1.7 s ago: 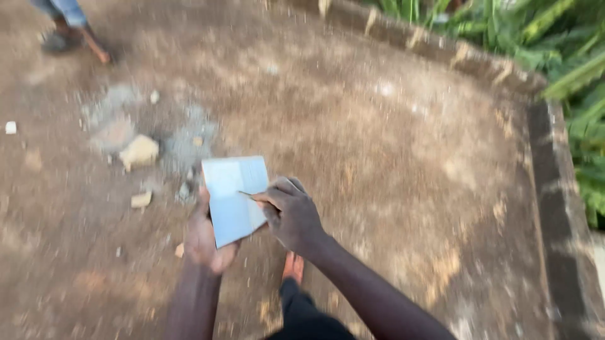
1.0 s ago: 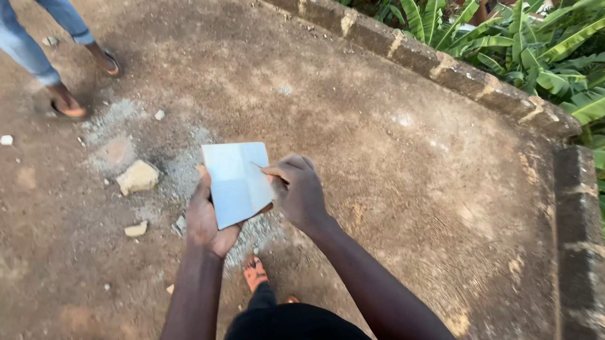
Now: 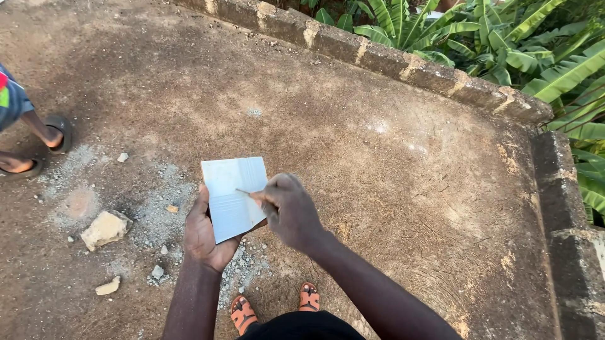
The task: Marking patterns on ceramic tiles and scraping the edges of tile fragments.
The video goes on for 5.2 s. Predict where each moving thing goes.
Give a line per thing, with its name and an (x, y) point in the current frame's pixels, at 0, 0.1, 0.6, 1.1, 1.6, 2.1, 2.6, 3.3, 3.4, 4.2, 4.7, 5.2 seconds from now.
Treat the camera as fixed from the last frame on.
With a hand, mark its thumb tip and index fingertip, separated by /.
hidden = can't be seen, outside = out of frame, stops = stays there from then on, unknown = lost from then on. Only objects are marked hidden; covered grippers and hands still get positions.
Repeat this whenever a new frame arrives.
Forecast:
pale blue-white checked tile: (234, 195) (237, 194) (191, 201) (43, 235) outside outside outside outside outside outside outside outside
red and black utility knife: (247, 194) (255, 181) (216, 186) (51, 228) outside outside outside outside outside outside outside outside
left hand: (198, 189)/(227, 179) (200, 188)/(225, 180) (145, 198)/(182, 185) outside/(37, 215) outside outside outside outside outside outside outside outside
right hand: (260, 203)/(257, 200) (269, 192)/(263, 187) (227, 192)/(220, 188) (74, 236)/(62, 228) outside outside outside outside outside outside outside outside

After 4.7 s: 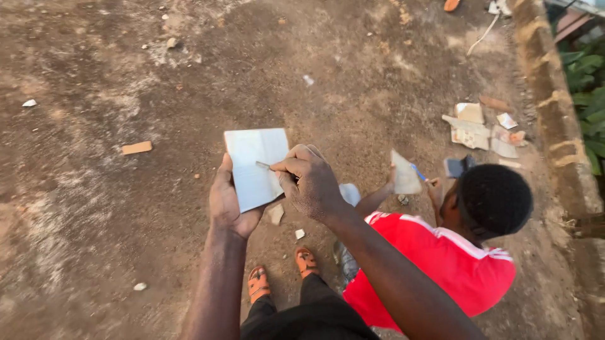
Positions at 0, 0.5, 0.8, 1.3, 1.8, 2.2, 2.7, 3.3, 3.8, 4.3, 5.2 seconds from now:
pale blue-white checked tile: (257, 166) (289, 133) (293, 116) (246, 141) (111, 257) outside outside outside outside outside hidden
red and black utility knife: (268, 166) (301, 126) (306, 115) (259, 123) (121, 235) outside outside outside outside hidden hidden
left hand: (224, 158)/(255, 146) (260, 127)/(280, 119) (265, 110)/(282, 100) (213, 147)/(231, 129) (61, 292)/(81, 249) outside outside outside outside unknown
right hand: (280, 174)/(275, 168) (313, 132)/(308, 130) (315, 121)/(309, 117) (270, 126)/(266, 124) (143, 228)/(123, 239) outside outside outside unknown

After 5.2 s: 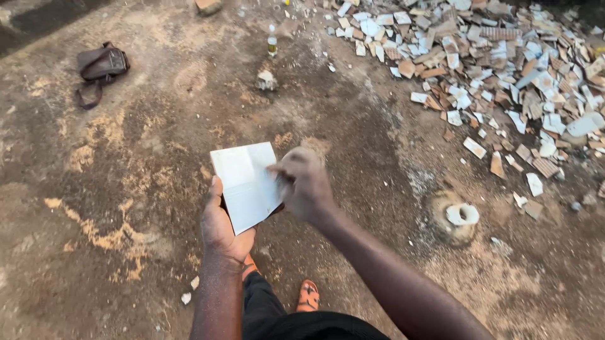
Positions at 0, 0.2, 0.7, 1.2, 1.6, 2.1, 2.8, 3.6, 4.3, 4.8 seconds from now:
pale blue-white checked tile: (247, 184) (218, 156) (163, 106) (127, 91) (107, 83) (122, 92) (107, 90) (95, 27) outside outside
red and black utility knife: (268, 168) (230, 148) (159, 100) (130, 84) (116, 59) (125, 68) (101, 75) (81, 14) outside outside
left hand: (212, 182)/(235, 170) (184, 150)/(212, 143) (126, 99)/(160, 98) (85, 83)/(125, 82) (57, 78)/(96, 75) (80, 92)/(110, 90) (74, 85)/(104, 91) (68, 25)/(99, 31) outside outside
right hand: (281, 175)/(269, 171) (240, 155)/(235, 151) (171, 107)/(169, 107) (138, 86)/(135, 89) (123, 63)/(118, 59) (134, 71)/(127, 68) (116, 79)/(104, 76) (94, 21)/(82, 16) outside outside

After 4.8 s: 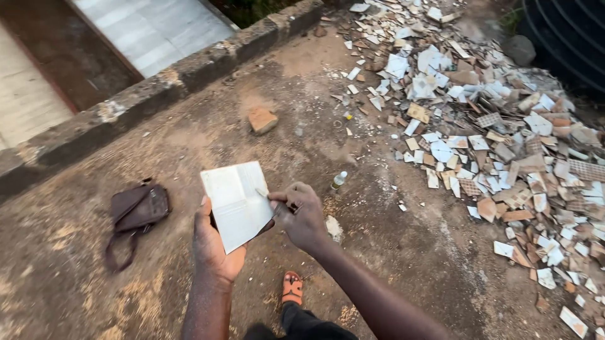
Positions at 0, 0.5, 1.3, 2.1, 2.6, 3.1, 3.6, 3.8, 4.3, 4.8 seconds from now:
pale blue-white checked tile: (237, 203) (238, 107) (299, 6) outside outside outside outside outside outside (375, 50)
red and black utility knife: (267, 196) (262, 102) (319, 1) outside outside outside outside outside (366, 12) (356, 64)
left hand: (203, 201)/(224, 190) (210, 88)/(232, 98) outside outside outside outside outside outside outside/(378, 1) (374, 45)/(374, 48)
right hand: (274, 203)/(269, 201) (270, 109)/(266, 104) (322, 6)/(321, 3) outside outside outside outside outside (379, 16)/(375, 19) (367, 67)/(364, 68)

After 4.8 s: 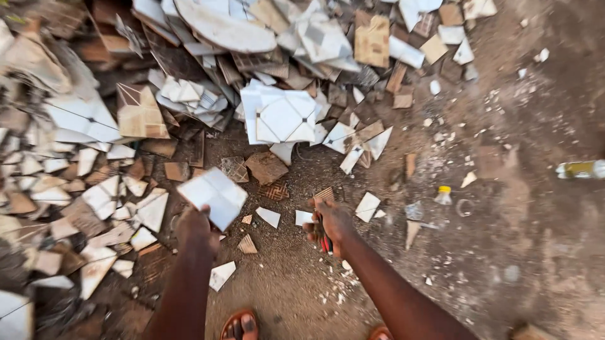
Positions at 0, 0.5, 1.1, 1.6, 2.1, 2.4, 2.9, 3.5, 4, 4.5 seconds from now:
pale blue-white checked tile: (214, 196) (209, 166) stops
red and black utility knife: (323, 234) (319, 169) (315, 160) (362, 160) (346, 141) (361, 144) (415, 169) (509, 323) (491, 296) (454, 284)
small dirty white tile fragment with black lines: (339, 138) (339, 138) (339, 138) (339, 138) (339, 138) (338, 143) (387, 183) outside outside (505, 337)
left hand: (203, 206)/(204, 203) (205, 176)/(200, 170) (275, 139)/(253, 114) (319, 167)/(315, 161) (331, 158)/(312, 145) (322, 145)/(316, 146) (370, 165)/(350, 150) (480, 303)/(469, 268) (481, 330)/(480, 294) (458, 297)/(449, 264)
right hand: (320, 200)/(310, 206) (322, 148)/(313, 154) (313, 139)/(311, 143) (359, 153)/(356, 151) (341, 138)/(349, 127) (348, 140)/(352, 131) (391, 173)/(390, 171) (548, 279)/(519, 262) (491, 300)/(484, 271) (454, 303)/(450, 290)

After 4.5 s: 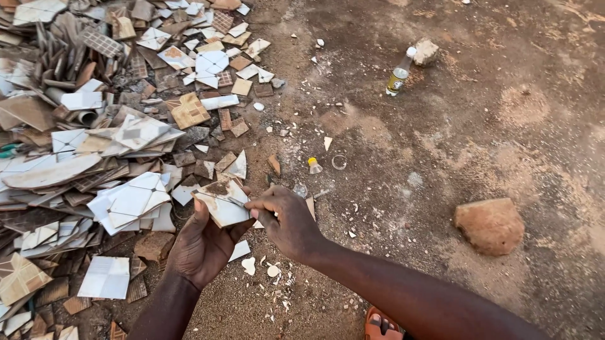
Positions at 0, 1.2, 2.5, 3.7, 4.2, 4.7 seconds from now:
small dirty white tile fragment with black lines: (223, 203) (230, 206) (233, 209) (234, 209) (233, 208) (231, 205)
left hand: (198, 205)/(227, 194) (204, 200)/(232, 194) (209, 199)/(233, 197) (213, 202)/(238, 202) stops

